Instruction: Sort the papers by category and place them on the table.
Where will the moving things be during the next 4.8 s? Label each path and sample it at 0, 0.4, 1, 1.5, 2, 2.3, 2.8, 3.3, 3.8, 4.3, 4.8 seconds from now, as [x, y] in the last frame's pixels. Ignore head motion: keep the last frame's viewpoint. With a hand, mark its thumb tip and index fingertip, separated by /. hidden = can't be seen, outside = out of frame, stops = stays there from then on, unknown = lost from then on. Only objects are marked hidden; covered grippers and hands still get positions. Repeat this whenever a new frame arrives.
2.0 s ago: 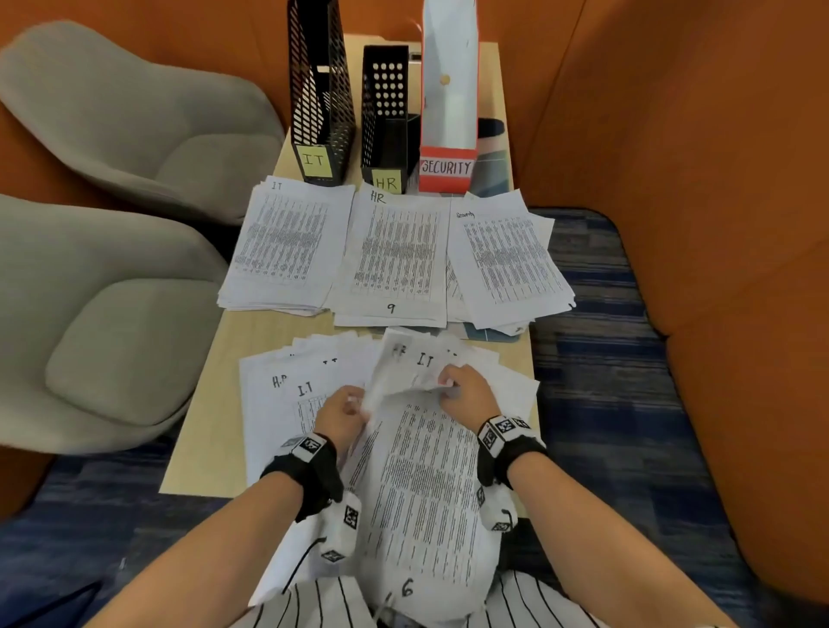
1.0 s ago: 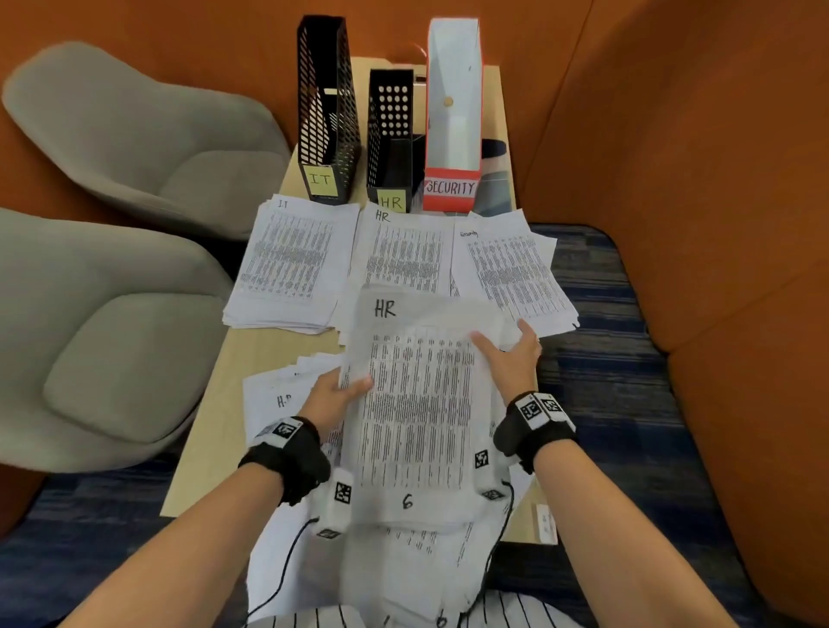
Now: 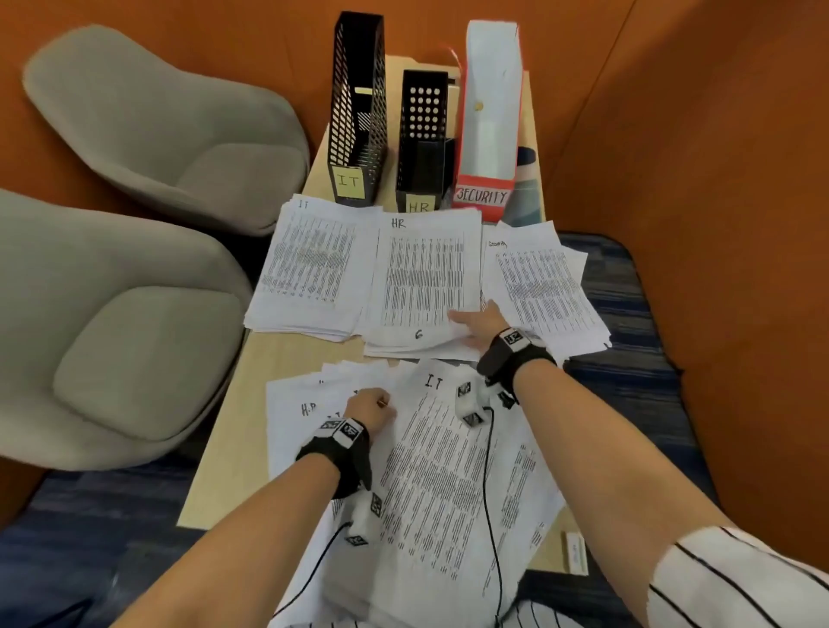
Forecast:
IT printed sheets: [434, 486] [431, 505] [459, 529] [452, 485] [401, 307] [301, 256] [316, 268] stops
HR sheets numbered 18: hidden hidden hidden hidden [423, 493] [423, 493] [423, 493] [439, 508] [469, 516] [436, 513] [444, 514]
left hand: [388, 408]/[387, 413] [377, 412]/[375, 417] [415, 454]/[416, 433] [415, 457]/[414, 444] [343, 378]/[354, 363] [258, 323]/[251, 324] [274, 291]/[260, 272] [369, 440]/[373, 426] [400, 447]/[408, 444] [377, 439]/[387, 432] [386, 415]/[381, 423]
right hand: [446, 315]/[477, 303] [433, 402]/[429, 382] [482, 423]/[477, 403] [459, 370]/[459, 359] [430, 325]/[434, 318] [404, 421]/[410, 364] [408, 427]/[412, 372] [453, 436]/[445, 429] [467, 433]/[464, 425] [442, 436]/[444, 434] [469, 449]/[476, 439]

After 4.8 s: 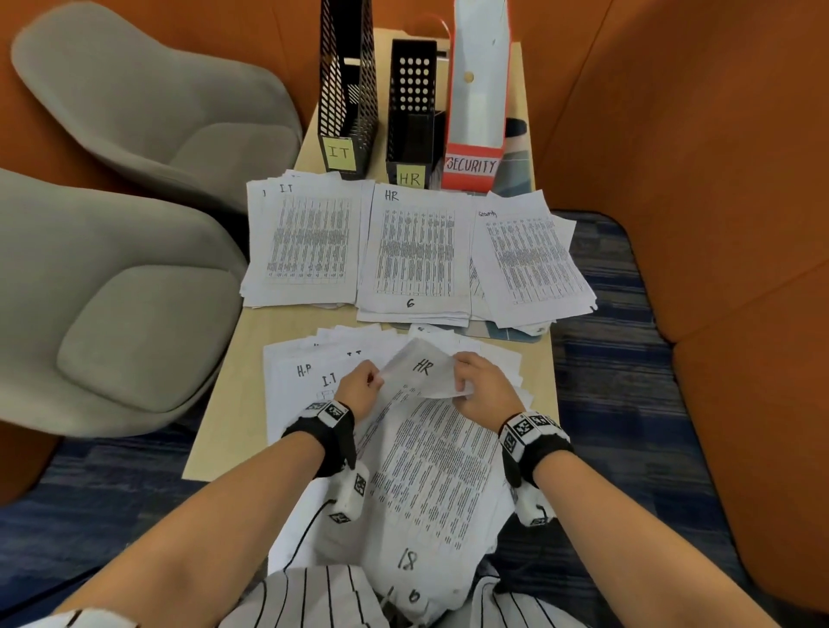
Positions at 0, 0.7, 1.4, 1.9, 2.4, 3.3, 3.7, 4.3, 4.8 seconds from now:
HR sheets numbered 18: [434, 466] [438, 466] [423, 455] [413, 363] [384, 278] [408, 241] stops
HR printed sheet: hidden hidden hidden [431, 525] [431, 525] [421, 428] [425, 451] [425, 451] [425, 459]
left hand: [377, 374]/[373, 381] [398, 390]/[388, 378] [391, 390]/[402, 381] [380, 357]/[378, 352] [343, 295]/[342, 298] [361, 403]/[362, 397] [428, 379]/[428, 370] [415, 363]/[413, 377] [406, 359]/[405, 380]
right hand: [457, 404]/[463, 394] [459, 395]/[458, 388] [449, 368]/[449, 352] [447, 315]/[484, 306] [436, 336]/[436, 339] [455, 377]/[460, 351] [418, 343]/[433, 363] [434, 339]/[435, 362] [450, 387]/[449, 377]

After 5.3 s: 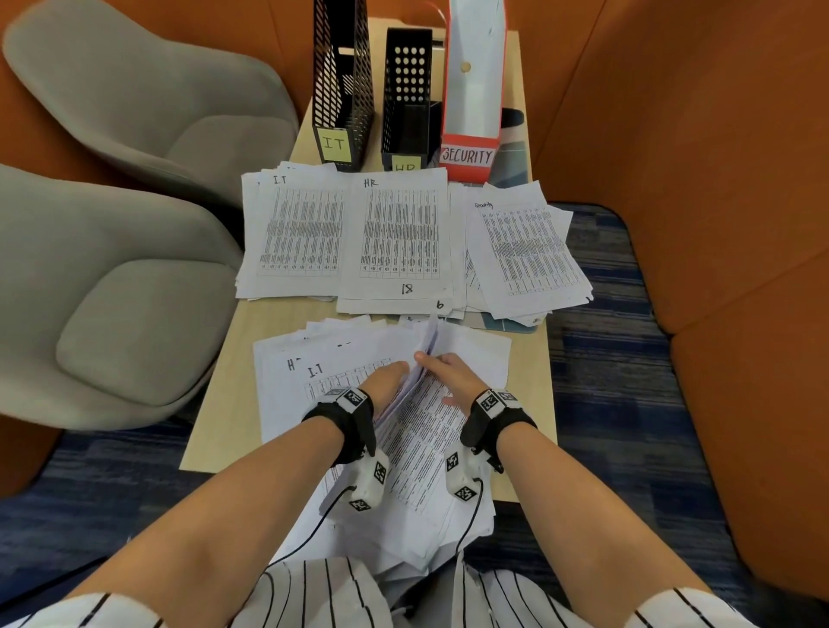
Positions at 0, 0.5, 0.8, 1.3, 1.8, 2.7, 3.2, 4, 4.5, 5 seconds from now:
HR printed sheet: [417, 443] [417, 446] [417, 444] [431, 414] [399, 334] [388, 229] [388, 242] stops
Security printed sheets: [414, 378] [414, 372] [408, 366] [402, 366] [399, 462] [333, 380] [362, 248] [522, 239] stops
IT printed sheets: hidden hidden hidden hidden hidden [367, 438] [367, 438] [373, 433] [377, 455] [392, 453]
left hand: [407, 366]/[412, 378] [401, 370]/[405, 370] [410, 372]/[390, 373] [367, 376]/[393, 349] [360, 344]/[359, 355] [268, 359]/[267, 354] [312, 282]/[282, 274] [301, 400]/[279, 380] [305, 411]/[312, 403] [327, 417]/[331, 405]
right hand: [417, 353]/[422, 366] [431, 366]/[438, 374] [433, 367]/[441, 380] [458, 331]/[473, 338] [423, 324]/[463, 305] [413, 242]/[445, 229] [440, 319]/[435, 320] [522, 300]/[528, 301] [422, 375]/[432, 355] [463, 386]/[463, 383]

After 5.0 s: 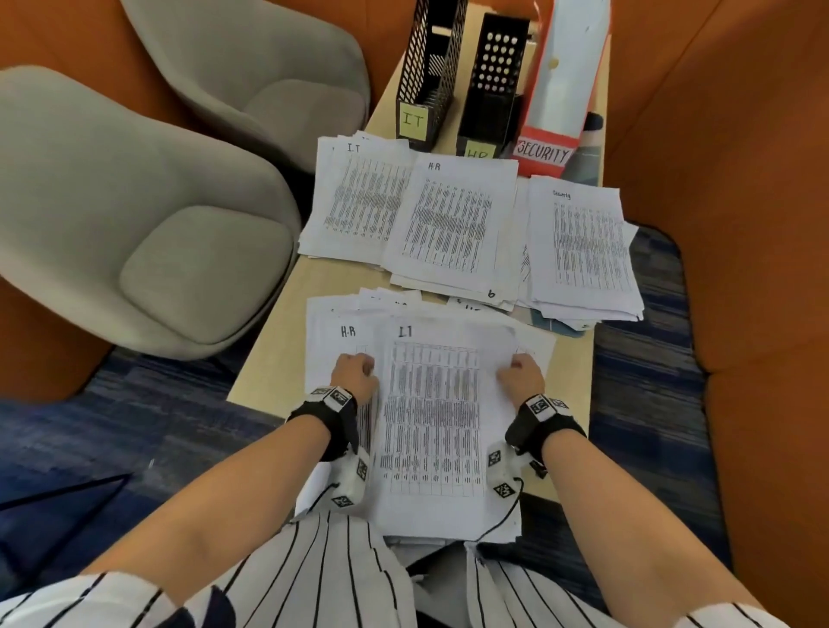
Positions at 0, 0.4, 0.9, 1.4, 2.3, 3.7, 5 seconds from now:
IT printed sheets: [434, 421] [440, 437] [441, 433] [438, 274] [343, 179] [342, 196] [342, 196]
HR printed sheets: hidden hidden hidden [409, 443] [409, 443] [420, 448] [436, 404]
left hand: [368, 380]/[373, 369] [391, 393]/[393, 393] [408, 361]/[396, 349] [404, 243]/[391, 231] [303, 229]/[302, 230] [347, 343]/[339, 347] [412, 349]/[403, 333]
right hand: [502, 376]/[503, 373] [508, 386]/[516, 381] [507, 367]/[504, 360] [514, 236]/[509, 228] [409, 354]/[402, 308] [459, 363]/[449, 353] [460, 310]/[458, 313]

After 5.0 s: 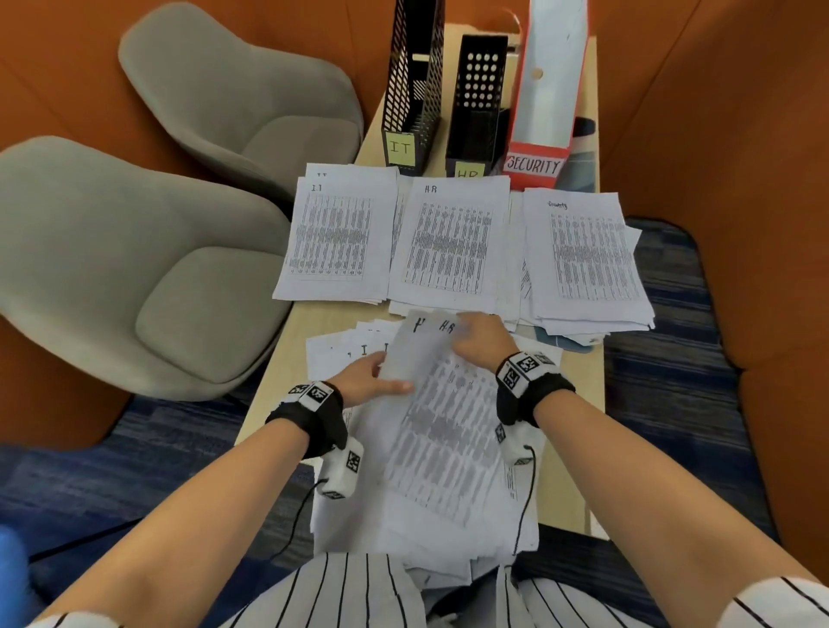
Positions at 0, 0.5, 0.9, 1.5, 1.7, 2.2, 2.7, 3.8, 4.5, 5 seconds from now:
HR printed sheets: [443, 434] [416, 298] [453, 244] stops
IT printed sheets: hidden [405, 461] [415, 445] [414, 477] [412, 471] [401, 476] [403, 465] [409, 451] [401, 408] [313, 256]
left hand: [411, 382]/[403, 364] [375, 325]/[370, 317] [381, 396]/[350, 377] [355, 389]/[346, 379] [356, 394]/[348, 376] [368, 404]/[355, 391] [365, 405]/[356, 399] [363, 354]/[374, 368] [359, 320]/[391, 341] [285, 307]/[284, 302]
right hand: [458, 338]/[455, 341] [469, 347]/[469, 353] [488, 273]/[495, 274] [454, 400]/[446, 410] [456, 395]/[453, 400] [460, 394]/[455, 394] [447, 393]/[451, 380] [441, 374]/[435, 372] [429, 327]/[436, 318] [427, 320]/[427, 298]

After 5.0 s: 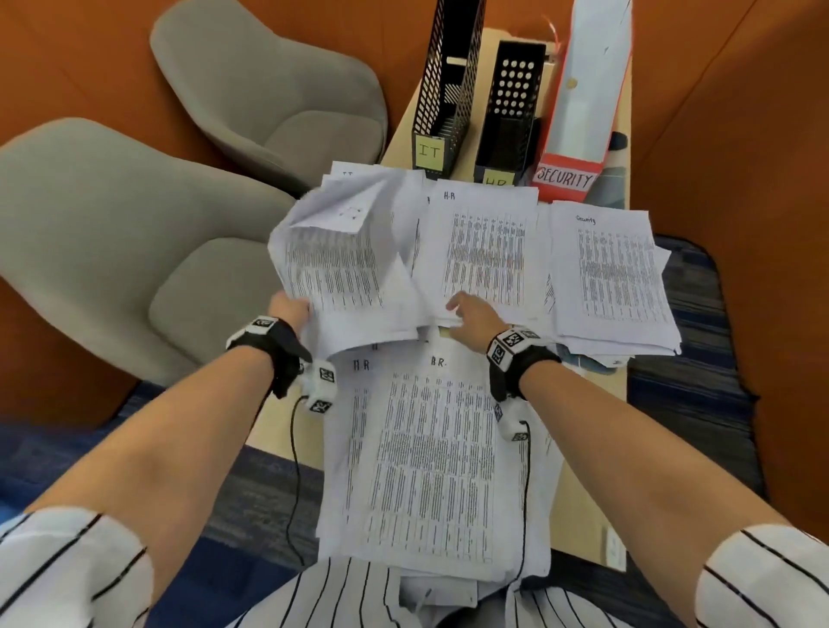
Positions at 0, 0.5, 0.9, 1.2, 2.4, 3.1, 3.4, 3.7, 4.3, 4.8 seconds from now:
IT printed sheets: [347, 263] [352, 196] [362, 225] [356, 235] stops
HR printed sheets: [430, 460] [430, 460] [430, 460] [430, 477] [459, 489] [456, 424] [439, 356] [435, 307] [474, 251] [475, 254]
H.R printed sheet: [350, 440] [350, 440] [350, 440] [350, 440] [350, 440] [350, 440] [350, 440] [350, 440] [394, 450] [421, 477]
left hand: [305, 308]/[304, 302] [316, 244]/[307, 246] [349, 272]/[338, 244] [361, 368]/[366, 356] [412, 377]/[400, 362] [421, 390]/[417, 380] [403, 347]/[408, 341] [387, 341]/[391, 331] [334, 379]/[328, 373] [372, 415]/[378, 410]
right hand: [450, 331]/[450, 307] [439, 393]/[442, 337] [440, 389]/[446, 359] [446, 402]/[451, 395] [478, 392]/[477, 397] [467, 331]/[472, 315] [461, 345]/[485, 334] [475, 312]/[489, 307] [512, 291]/[525, 295] [466, 376]/[453, 372]

